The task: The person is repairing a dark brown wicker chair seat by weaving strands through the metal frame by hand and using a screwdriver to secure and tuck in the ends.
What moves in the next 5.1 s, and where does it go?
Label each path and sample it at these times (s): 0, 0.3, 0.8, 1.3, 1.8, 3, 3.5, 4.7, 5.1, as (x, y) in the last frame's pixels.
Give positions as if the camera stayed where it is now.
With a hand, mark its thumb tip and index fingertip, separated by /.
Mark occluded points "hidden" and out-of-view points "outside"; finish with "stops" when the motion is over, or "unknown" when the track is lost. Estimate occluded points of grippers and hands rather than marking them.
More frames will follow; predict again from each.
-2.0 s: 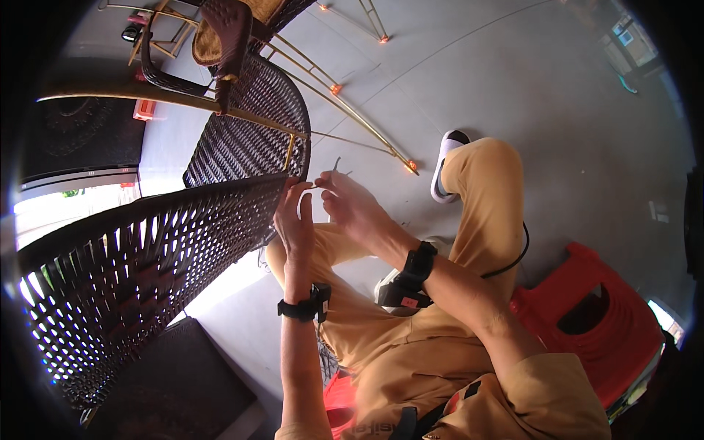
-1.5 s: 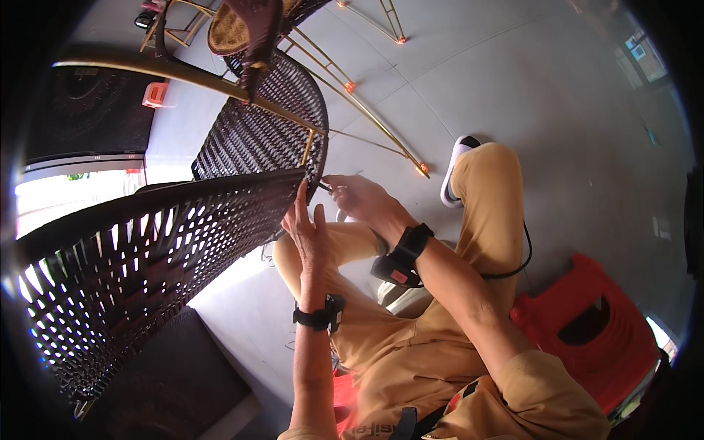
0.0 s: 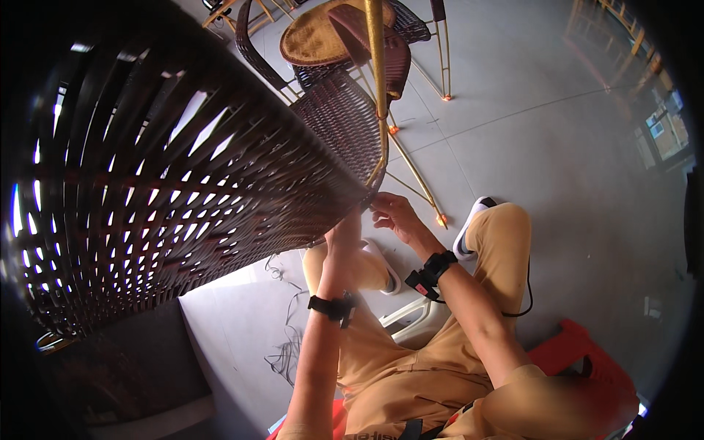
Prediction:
left hand: (342, 207)/(340, 199) (341, 208)/(342, 201) (344, 207)/(343, 202) (355, 202)/(352, 199) (346, 199)/(342, 202) (354, 198)/(351, 190) (344, 200)/(348, 195) (330, 200)/(331, 194) (342, 199)/(342, 192)

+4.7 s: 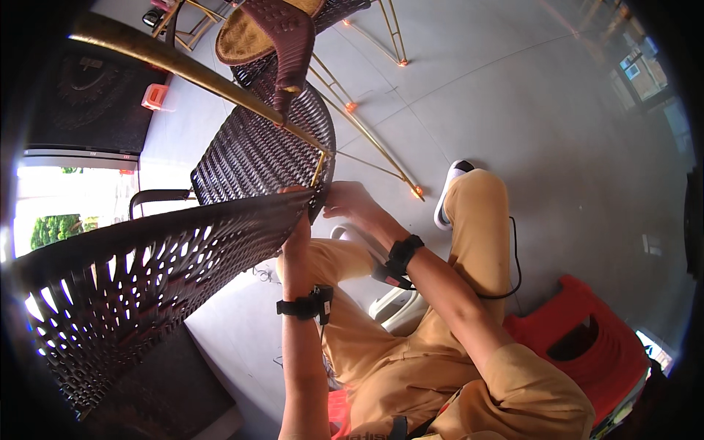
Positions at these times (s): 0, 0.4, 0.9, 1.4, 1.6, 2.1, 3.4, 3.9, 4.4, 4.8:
dark brown wicker strand: hidden hidden hidden hidden hidden hidden (322, 203) (317, 191) (311, 184) (310, 186)
left hand: (289, 202)/(288, 195) (301, 198)/(299, 190) (304, 197)/(302, 188) (302, 195)/(301, 188) (302, 194)/(304, 190) (308, 199)/(307, 190) (299, 195)/(294, 197) (301, 194)/(302, 195) (301, 192)/(292, 190) (301, 193)/(292, 189)
right hand: (321, 197)/(315, 196) (322, 195)/(314, 192) (328, 195)/(319, 192) (321, 195)/(314, 193) (327, 196)/(319, 195) (318, 195)/(318, 180) (331, 189)/(328, 178) (328, 189)/(320, 186) stops

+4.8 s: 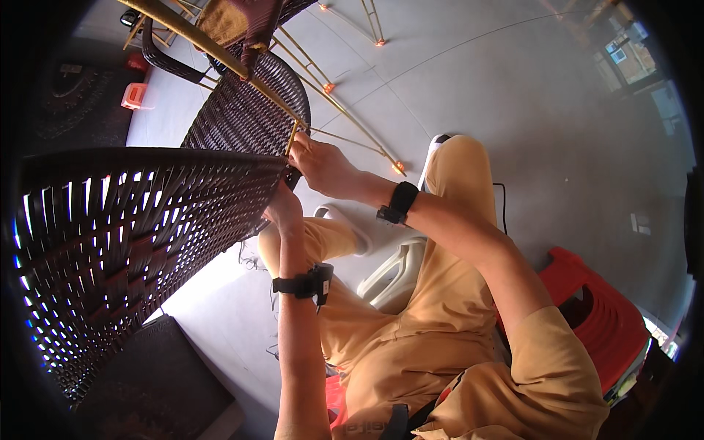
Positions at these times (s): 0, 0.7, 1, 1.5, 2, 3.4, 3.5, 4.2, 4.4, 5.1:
dark brown wicker strand: (288, 158) (293, 153) (289, 160) (288, 164) (286, 167) (317, 135) (312, 134) (308, 170) (300, 179) (298, 166)
left hand: (281, 169)/(272, 167) (289, 168)/(278, 164) (282, 168)/(275, 164) (279, 171)/(276, 163) (301, 181)/(287, 167) (306, 171)/(282, 161) (306, 170)/(281, 158) (306, 184)/(280, 158) (300, 186)/(282, 165) (301, 184)/(285, 165)
right hand: (296, 161)/(296, 155) (297, 151)/(302, 151) (296, 165)/(295, 158) (292, 167)/(291, 163) (288, 161)/(291, 173) (321, 144)/(322, 152) (316, 140)/(317, 161) (317, 172)/(316, 177) (312, 177)/(315, 180) (308, 163)/(306, 168)

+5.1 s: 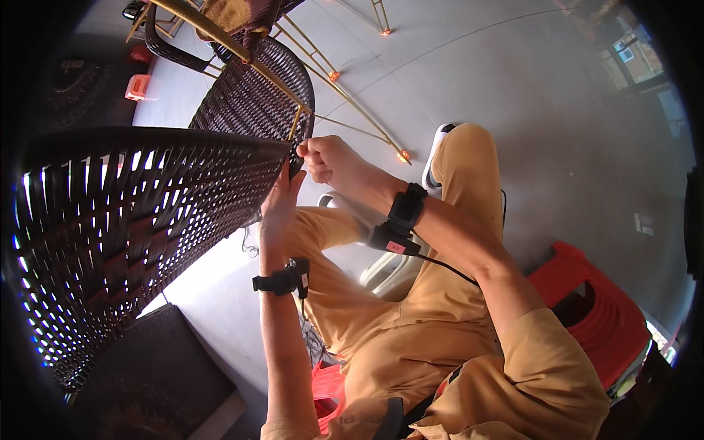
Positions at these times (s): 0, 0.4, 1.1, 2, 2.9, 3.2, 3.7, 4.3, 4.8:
dark brown wicker strand: (297, 155) (294, 164) (306, 170) (297, 170) (302, 155) (306, 153) (309, 150) (311, 146) (307, 150)
left hand: (301, 173)/(285, 154) (298, 173)/(286, 159) (297, 188)/(308, 179) (298, 173)/(304, 174) (308, 182)/(306, 164) (311, 161)/(306, 142) (303, 161)/(306, 144) (300, 158)/(306, 146) (300, 156)/(306, 146)
right hand: (307, 151)/(305, 157) (304, 165)/(305, 180) (316, 177)/(310, 185) (303, 166)/(303, 166) (296, 149)/(302, 149) (300, 147)/(308, 150) (302, 145)/(310, 142) (306, 140)/(310, 137) (300, 148)/(301, 142)

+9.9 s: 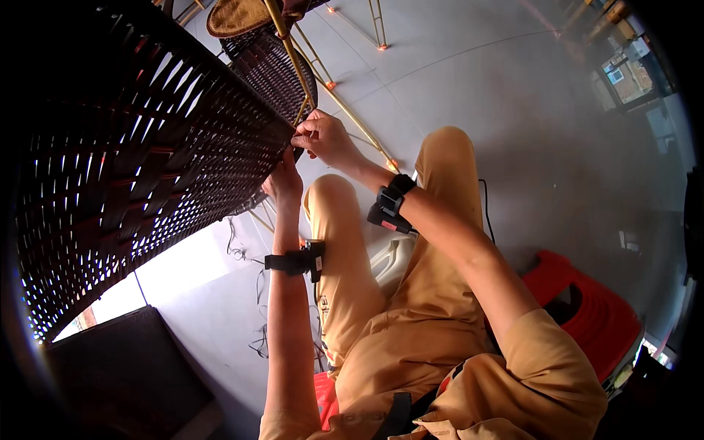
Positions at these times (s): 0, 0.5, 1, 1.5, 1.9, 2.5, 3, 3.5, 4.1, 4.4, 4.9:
dark brown wicker strand: (294, 145) (297, 144) (296, 146) (296, 148) (294, 149) (295, 148) (291, 149) (291, 151) (290, 152) (290, 153) (320, 123)
left hand: (289, 146)/(280, 147) (289, 152)/(282, 145) (290, 164)/(287, 149) (290, 163)/(287, 149) (290, 163)/(287, 148) (289, 163)/(288, 148) (289, 164)/(286, 148) (281, 160)/(274, 147) (285, 161)/(276, 149) stops
right hand: (294, 143)/(297, 139) (293, 138)/(303, 135) (294, 136)/(295, 130) (293, 137)/(291, 133) (291, 138)/(290, 136) (290, 139)/(291, 133) (287, 143)/(287, 136) (286, 151)/(283, 149) (286, 144)/(290, 141) (295, 138)/(296, 138) (321, 145)/(317, 138)

